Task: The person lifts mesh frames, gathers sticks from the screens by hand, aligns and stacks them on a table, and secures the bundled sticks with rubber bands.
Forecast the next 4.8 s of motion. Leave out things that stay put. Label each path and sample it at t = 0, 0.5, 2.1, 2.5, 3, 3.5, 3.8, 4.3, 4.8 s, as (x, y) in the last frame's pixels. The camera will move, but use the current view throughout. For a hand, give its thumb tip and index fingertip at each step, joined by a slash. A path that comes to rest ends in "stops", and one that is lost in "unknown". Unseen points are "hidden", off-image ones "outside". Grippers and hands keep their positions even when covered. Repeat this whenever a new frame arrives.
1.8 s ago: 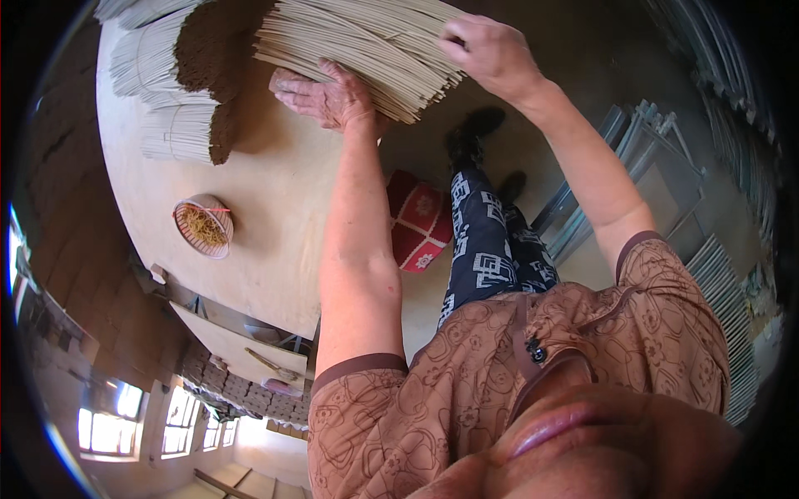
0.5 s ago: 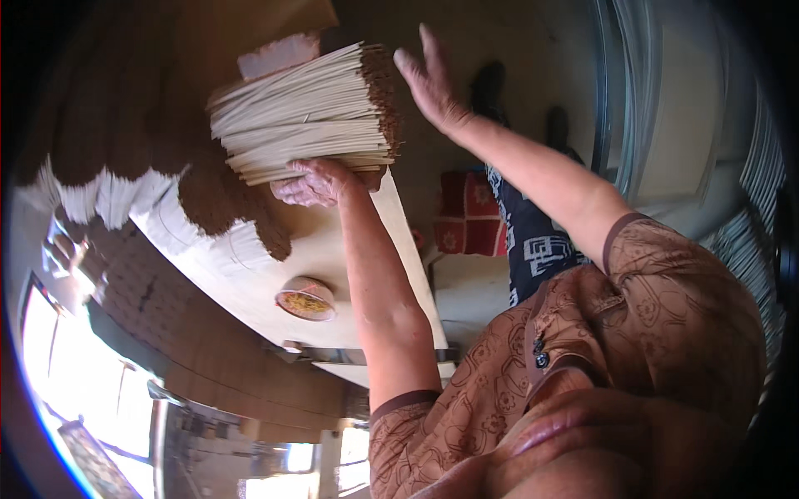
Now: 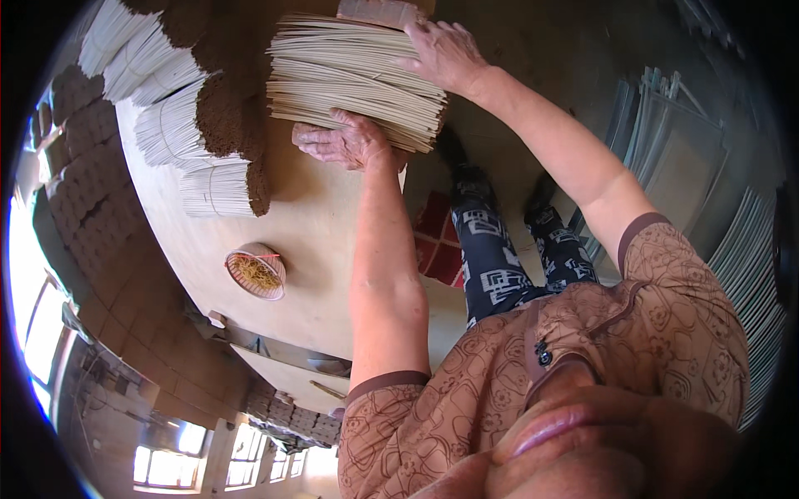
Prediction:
large bundle of pale sticks: (358, 77) (358, 77) (358, 77) (358, 77) (358, 77) (358, 77) (358, 77) (358, 82) (334, 94)
thick handful of pale sticks: hidden hidden (345, 85) (344, 75) (318, 133) (326, 181) (329, 169) (306, 179) (306, 179)
left hand: (333, 110)/(299, 138) (344, 107)/(307, 138) (378, 99)/(373, 101) (381, 80)/(378, 85) (392, 149)/(369, 151) (360, 196)/(350, 189) (365, 176)/(358, 173) (349, 142)/(324, 148) (339, 131)/(318, 153)
right hand: (398, 63)/(412, 29) (374, 80)/(384, 28) (371, 95)/(374, 56) (356, 83)/(364, 64) (361, 145)/(360, 111) (348, 195)/(351, 162) (358, 183)/(346, 148) (369, 123)/(336, 112) (371, 128)/(337, 118)

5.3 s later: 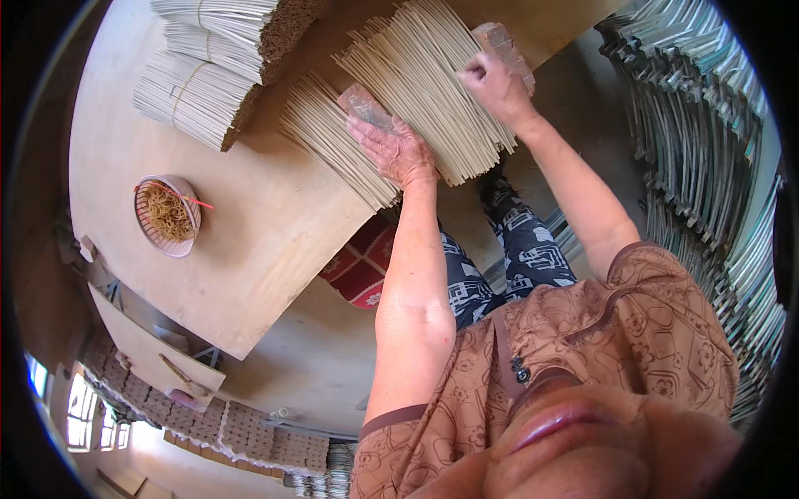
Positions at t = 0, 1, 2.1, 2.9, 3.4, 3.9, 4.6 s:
small handful of pale sticks: hidden (439, 101) (403, 101) (326, 158) (318, 174) stops
red brick with white stains: (378, 125) (381, 123) (386, 118) (393, 114) (386, 118) stops
left hand: (399, 117)/(350, 120) (410, 120)/(356, 123) (415, 123)/(364, 126) (426, 110)/(378, 107) (414, 114)/(363, 118) (402, 120)/(359, 120) (402, 120)/(357, 116)
right hand: (461, 71)/(472, 66) (425, 105)/(442, 84) (383, 119)/(386, 114) (318, 162)/(322, 151) (364, 86)/(358, 79) (424, 97)/(430, 94) (474, 210)/(477, 196)

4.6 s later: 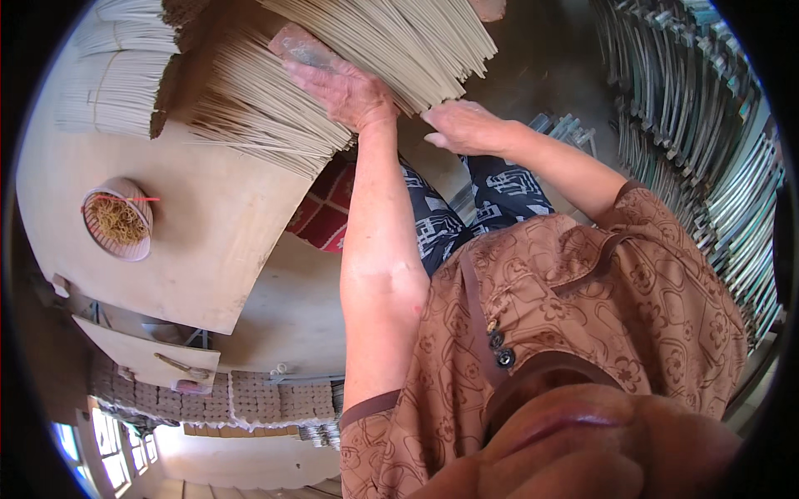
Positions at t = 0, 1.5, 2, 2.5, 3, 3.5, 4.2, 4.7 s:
red brick with white stains: (322, 65) (307, 96) stops
short red brick: (489, 9) outside outside outside outside outside (462, 17) hidden
yellow rubber band: hidden hidden hidden hidden (135, 233) (188, 185) (425, 123) (465, 122)
left hand: (339, 59)/(286, 65) (221, 146)/(211, 148) (137, 218)/(132, 222) (138, 207)/(134, 212) (135, 233)/(135, 231) (183, 195)/(184, 188) (413, 159)/(409, 154) (461, 153)/(465, 154)
right hand: (434, 145)/(436, 128) outside outside outside outside (375, 1)/outside (435, 94)/(454, 96) (475, 82)/(451, 90)

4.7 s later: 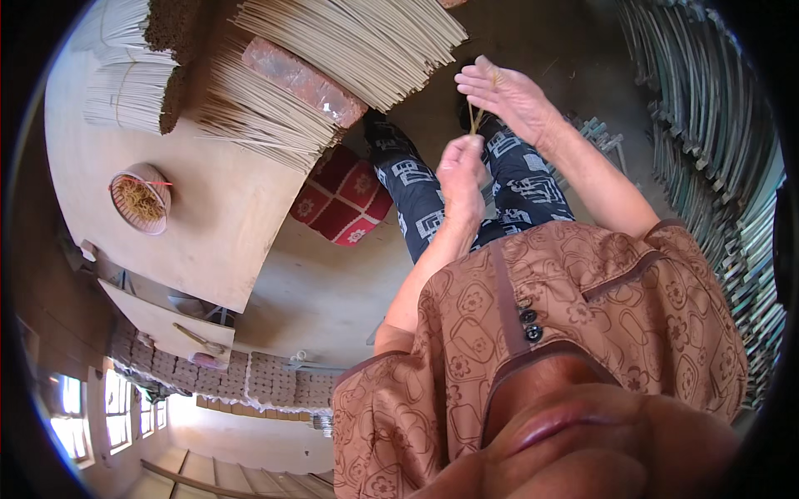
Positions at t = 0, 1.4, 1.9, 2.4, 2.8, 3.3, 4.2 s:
large bundle of pale sticks: (356, 37) (356, 37) (356, 37) (362, 64) (364, 66) (367, 63) (375, 55)
yellow rubber band: (478, 110) (421, 76) (413, 84) (414, 74) (430, 94) (420, 80) (423, 75)
left hand: (474, 143)/(479, 145) (379, 124)/(405, 93) (368, 125)/(382, 100) (365, 109)/(380, 91) (381, 124)/(399, 102) (377, 115)/(395, 99) (376, 110)/(384, 93)
right hand: (485, 66)/(466, 77) (432, 32)/(421, 37) (435, 29)/(423, 43) (435, 28)/(421, 42) (451, 47)/(432, 57) (440, 36)/(426, 51) (461, 26)/(463, 40)

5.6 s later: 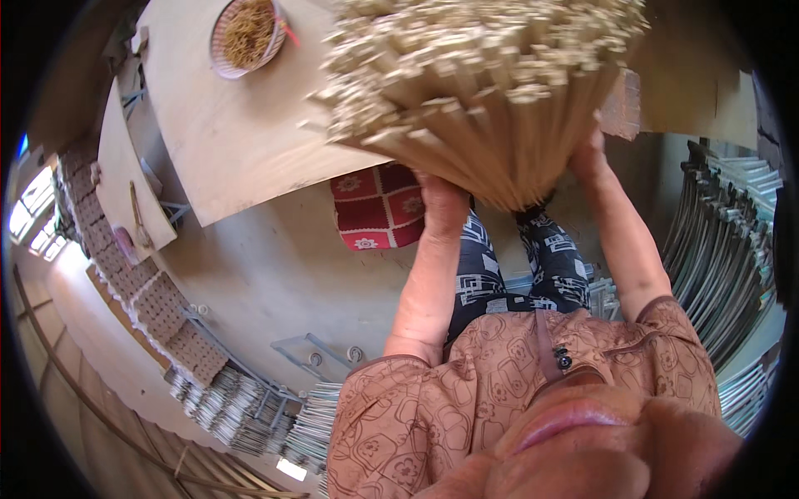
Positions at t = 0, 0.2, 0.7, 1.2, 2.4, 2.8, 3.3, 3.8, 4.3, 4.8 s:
large bundle of pale sticks: (481, 87) (338, 120) (364, 119) (330, 114) (327, 136) (330, 141) (308, 150) outside outside outside
left hand: (409, 159)/(439, 120) (378, 158)/(338, 135) (351, 139)/(324, 128) (355, 140)/(329, 128) (338, 130)/(302, 119) (342, 157)/(323, 148) (329, 176)/(306, 162) outside outside (538, 123)/(517, 90)
right hand: (600, 97)/(557, 75) (440, 32)/(395, 39) (259, 77)/(256, 15) (260, 222)/(219, 177) (325, 32)/(301, 52) (319, 49)/(304, 65) (284, 64)/(289, 88) outside outside (570, 193)/(559, 191)

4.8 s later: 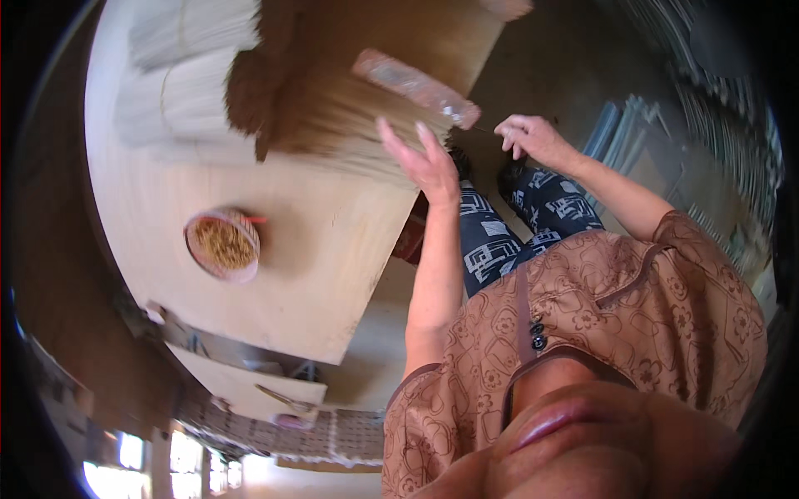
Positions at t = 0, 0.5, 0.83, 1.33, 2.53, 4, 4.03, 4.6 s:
gray mesh frame: hidden (615, 197) (615, 197) (615, 197) (670, 187) hidden hidden hidden
left hand: (421, 127)/(382, 123) (374, 68)/(324, 74) (444, 45)/(411, 14) (540, 133)/(536, 115) (663, 223)/(662, 217) unknown
right hand: (506, 130)/(499, 134) (550, 169)/(544, 174) (563, 206)/(555, 213) (553, 264)/(545, 262) (566, 309)/(558, 304) (655, 225)/(656, 211) (653, 227)/(655, 213) (641, 217)/(639, 204)

